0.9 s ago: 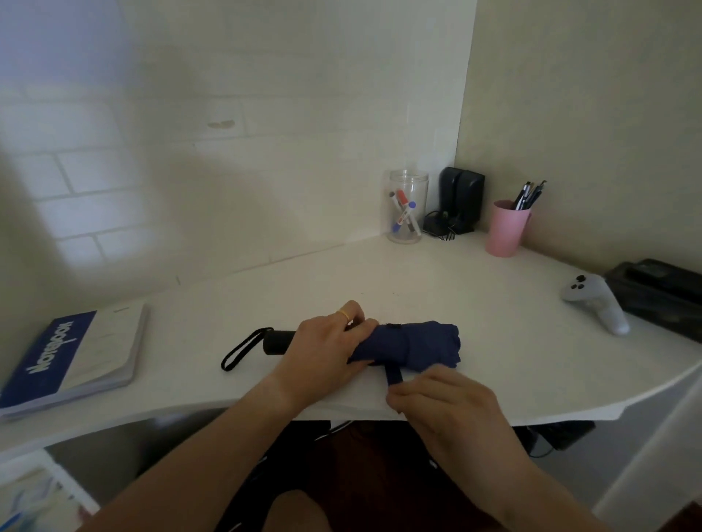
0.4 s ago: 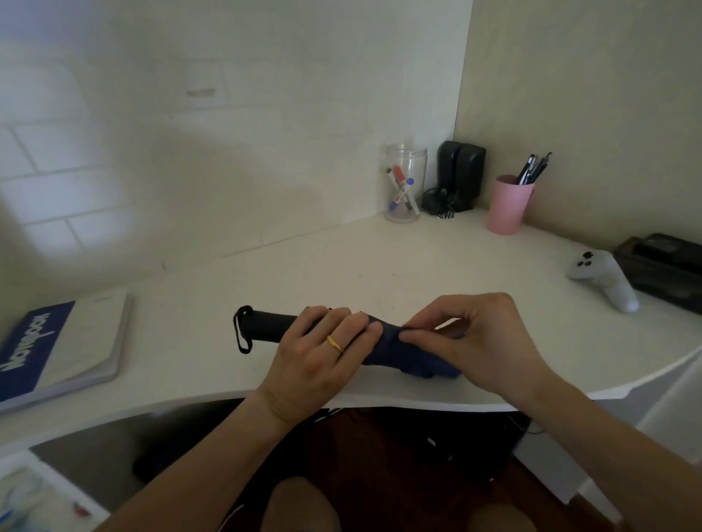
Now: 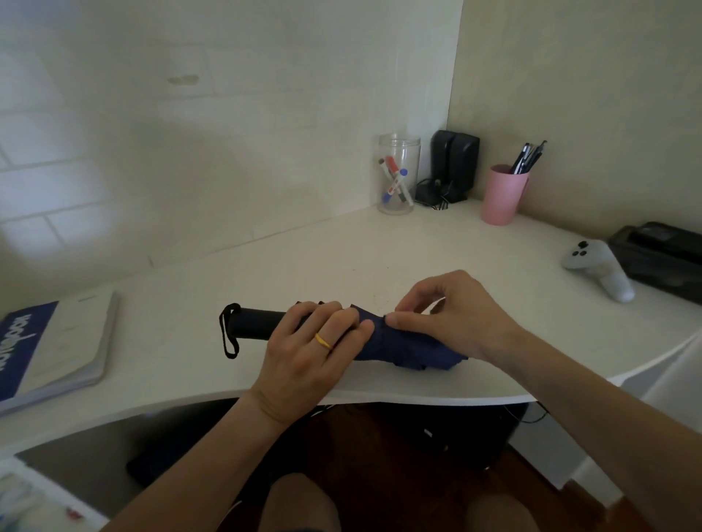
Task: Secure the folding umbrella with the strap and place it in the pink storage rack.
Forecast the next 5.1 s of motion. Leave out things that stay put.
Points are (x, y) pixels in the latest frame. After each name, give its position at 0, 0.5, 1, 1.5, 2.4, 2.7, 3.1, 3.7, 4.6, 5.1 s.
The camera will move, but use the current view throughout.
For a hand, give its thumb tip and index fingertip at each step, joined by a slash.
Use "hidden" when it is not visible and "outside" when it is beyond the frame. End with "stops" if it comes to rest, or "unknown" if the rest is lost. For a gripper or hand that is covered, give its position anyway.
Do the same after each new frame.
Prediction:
navy blue folding umbrella: (352, 335) (353, 330) (380, 260) (363, 258) (355, 238) (356, 242) (360, 230) (461, 327) outside outside
left hand: (347, 325)/(359, 319) (382, 346)/(370, 309) (409, 201)/(398, 226) (354, 137)/(342, 157) (389, 206)/(369, 212) (403, 202)/(380, 221) (412, 196)/(391, 224) (381, 276)/(377, 251) outside outside
right hand: (385, 317)/(394, 318) (413, 338)/(389, 308) (357, 295)/(366, 260) (344, 308)/(374, 250) (383, 298)/(408, 312) (367, 345)/(413, 344) (374, 342)/(400, 341) (525, 383)/(494, 367) outside outside

